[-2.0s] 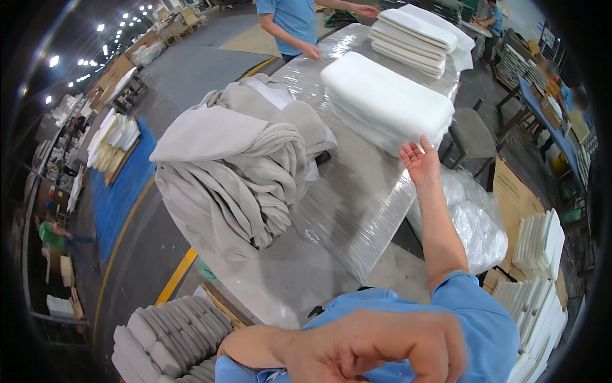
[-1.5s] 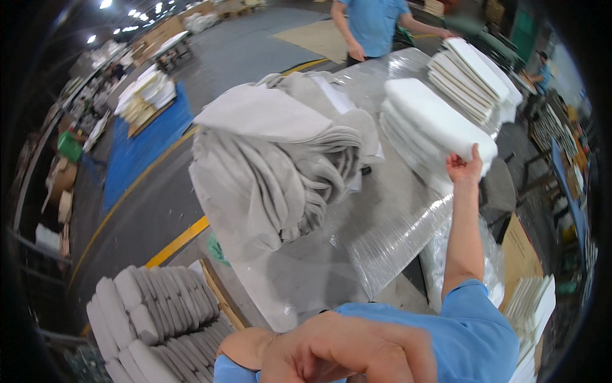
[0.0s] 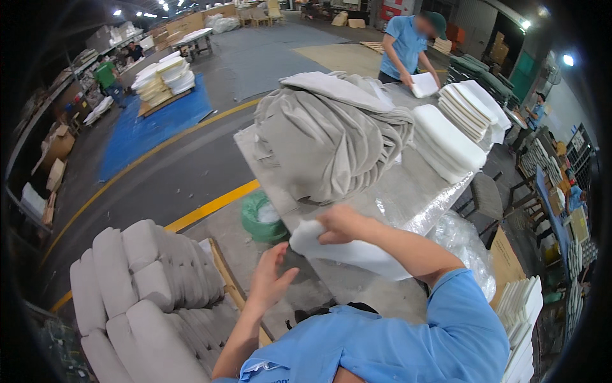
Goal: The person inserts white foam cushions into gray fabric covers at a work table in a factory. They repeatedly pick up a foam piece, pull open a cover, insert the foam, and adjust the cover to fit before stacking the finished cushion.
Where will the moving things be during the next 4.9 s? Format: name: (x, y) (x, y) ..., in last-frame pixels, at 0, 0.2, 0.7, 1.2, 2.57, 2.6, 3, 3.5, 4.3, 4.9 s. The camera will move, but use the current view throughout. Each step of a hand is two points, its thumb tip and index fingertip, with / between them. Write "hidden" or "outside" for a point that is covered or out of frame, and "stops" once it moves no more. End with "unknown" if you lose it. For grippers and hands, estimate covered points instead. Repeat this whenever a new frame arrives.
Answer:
white foam cushion: (352, 253) (347, 267) (366, 263) (368, 262) (354, 276) (355, 276) (365, 262) (367, 255) stops
gray fabric cover: (330, 89) (330, 89) (330, 89) (330, 89) (330, 89) (330, 89) (330, 89) (330, 89) (348, 62) (415, 124)
left hand: (295, 271)/(286, 247) (307, 262)/(295, 234) (304, 248)/(302, 252) (297, 253)/(302, 258) (296, 261)/(288, 268) (304, 262)/(293, 269) (303, 280)/(304, 258) (316, 270)/(323, 254) (322, 276)/(323, 254) (332, 104)/(331, 97)
right hand: (323, 241)/(326, 229) (307, 266)/(309, 248) (432, 240)/(425, 240) (421, 258)/(410, 266) (391, 260)/(391, 269) (389, 259)/(390, 269) (417, 255)/(411, 263) (411, 249)/(409, 249) (382, 35)/(383, 35) (485, 92)/(482, 93)

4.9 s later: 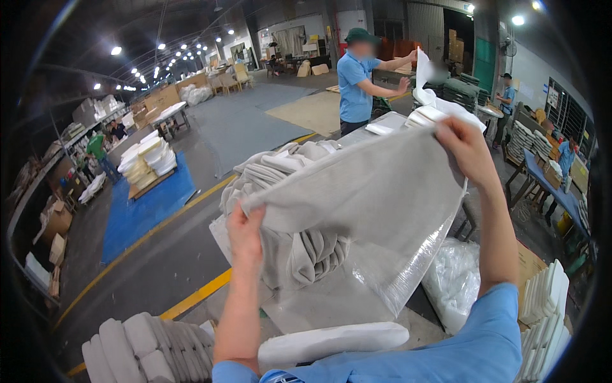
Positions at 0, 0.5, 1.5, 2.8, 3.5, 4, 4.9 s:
gray fabric cover: (368, 191) (353, 285) (370, 280) (357, 298) (312, 271) (363, 264) (350, 309)
left hand: (265, 207)/(263, 198) (375, 250)/(377, 246) (325, 289)/(321, 286) (318, 296)/(342, 294) (275, 277)/(296, 266) (327, 279)/(334, 255) (275, 345)/(283, 348)
right hand: (437, 131)/(434, 132) (379, 260)/(379, 252) (407, 260)/(408, 256) (393, 263)/(390, 264) (354, 228)/(351, 228) (391, 272)/(388, 263) (285, 316)/(287, 323)

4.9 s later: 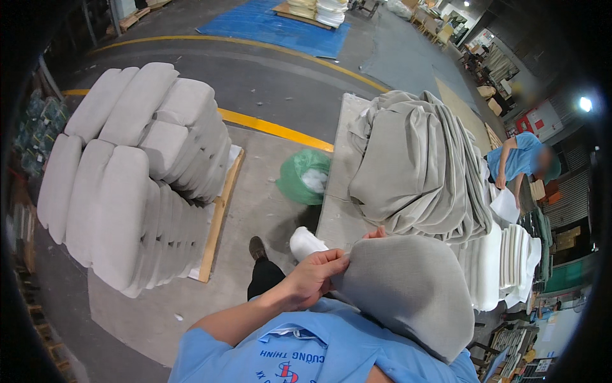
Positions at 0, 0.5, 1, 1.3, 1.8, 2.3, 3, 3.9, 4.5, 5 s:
white foam cushion: (308, 245) (308, 245) (308, 245) (295, 234) (325, 254) (349, 269) (359, 264) (325, 265) (377, 318) (377, 318)
gray fabric cover: (409, 290) (402, 303) (375, 283) (349, 273) (347, 269) (358, 259) (379, 253) (348, 267) (389, 313) (361, 286)
left hand: (347, 256)/(349, 265) (331, 267)/(340, 271) (305, 259)/(314, 262) (288, 240)/(290, 246) (292, 247)/(297, 228) (301, 248)/(309, 237) (310, 242)/(322, 231) (289, 222)/(291, 219) (375, 296)/(387, 289) (385, 322)/(384, 321)
right hand: (376, 240)/(361, 245) (357, 280)/(350, 278) (326, 260)/(325, 254) (307, 239)/(304, 234) (321, 226)/(318, 222) (415, 307)/(412, 296) (432, 304)/(434, 306) (396, 339)/(405, 330) (383, 348)/(393, 343) (358, 320)/(357, 303)

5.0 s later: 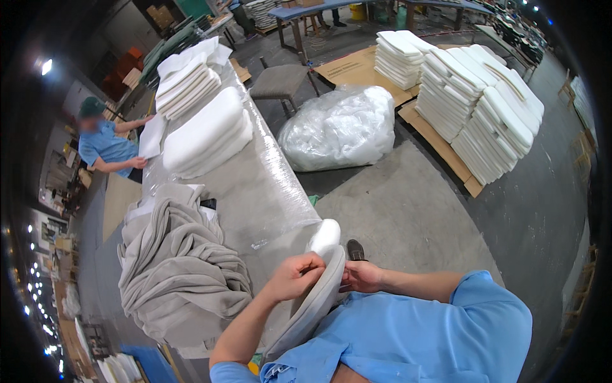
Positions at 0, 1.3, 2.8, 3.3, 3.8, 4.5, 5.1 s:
gray fabric cover: (308, 306) (322, 308) (323, 301) (326, 302) (325, 303) (319, 303) (315, 299)
left hand: (322, 271)/(323, 269) (331, 262)/(329, 260) (325, 256)/(323, 252) (327, 257)/(326, 260) (332, 255)/(330, 261) (338, 255)/(331, 259) (342, 254)/(332, 256)
right hand: (339, 261)/(325, 274) (337, 270)/(346, 261) (343, 257)/(343, 261) (338, 261)/(332, 262) (345, 258)/(323, 264) (340, 261)/(339, 266) (344, 254)/(334, 264)

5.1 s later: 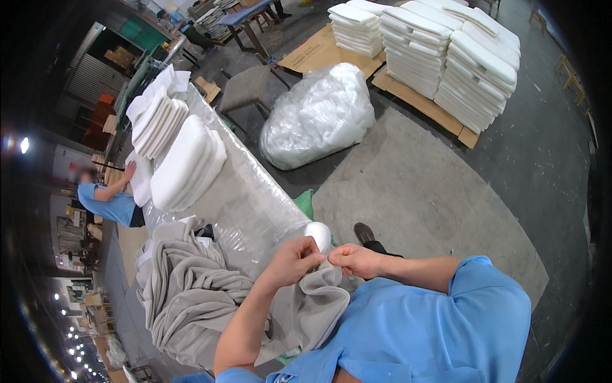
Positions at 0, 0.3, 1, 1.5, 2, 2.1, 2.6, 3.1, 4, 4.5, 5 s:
white foam cushion: (318, 236) (318, 236) (313, 232) hidden hidden hidden hidden hidden (325, 285) stops
gray fabric cover: (310, 306) (309, 306) (306, 299) (315, 279) (314, 278) (315, 276) (329, 278) (334, 283) (332, 296) (323, 302) (325, 299)
left hand: (324, 257)/(316, 261) (323, 265)/(317, 273) (320, 249)/(313, 244) (320, 229)/(315, 231) (319, 220)/(321, 226) (321, 219)/(322, 225) (332, 224)/(332, 231) (326, 232)/(326, 243) (305, 313)/(304, 319) (294, 313)/(290, 314) (301, 310)/(304, 315)
right hand: (329, 256)/(323, 268) (328, 255)/(326, 264) (326, 246)/(327, 245) (321, 225)/(319, 229) (324, 219)/(326, 229) (326, 219)/(327, 230) (333, 228)/(328, 235) (338, 233)/(334, 237) (320, 212)/(322, 216) (302, 301)/(303, 297) (308, 295)/(305, 286)

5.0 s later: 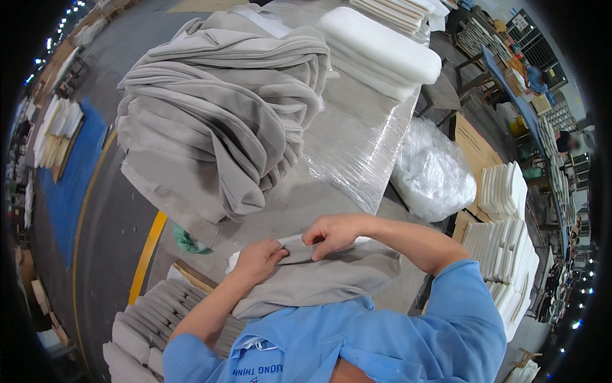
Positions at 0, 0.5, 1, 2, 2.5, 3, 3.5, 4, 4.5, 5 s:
white foam cushion: (311, 257) (311, 257) (318, 231) (338, 147) (336, 205) (333, 242) (344, 243) (338, 231) (346, 218) (366, 224)
gray fabric cover: (318, 278) (321, 270) (315, 261) (393, 211) (316, 254) (319, 277) (331, 287) (323, 274) (302, 249) (326, 257)
left hand: (286, 252)/(276, 254) (288, 249)/(277, 252) (278, 239)/(272, 242) (343, 223)/(335, 200) (316, 227)/(314, 236) (343, 243)/(333, 250) (347, 255)/(339, 255) (341, 236)/(330, 240) (329, 210)/(324, 223) (348, 218)/(342, 228)
right hand: (316, 259)/(322, 250) (320, 243)/(317, 233) (329, 224)/(324, 210) (392, 254)/(406, 228) (314, 307)/(309, 289) (371, 238)/(368, 238) (368, 247)/(367, 248) (353, 233)/(352, 234) (353, 238)/(352, 229) (374, 242)/(371, 246)

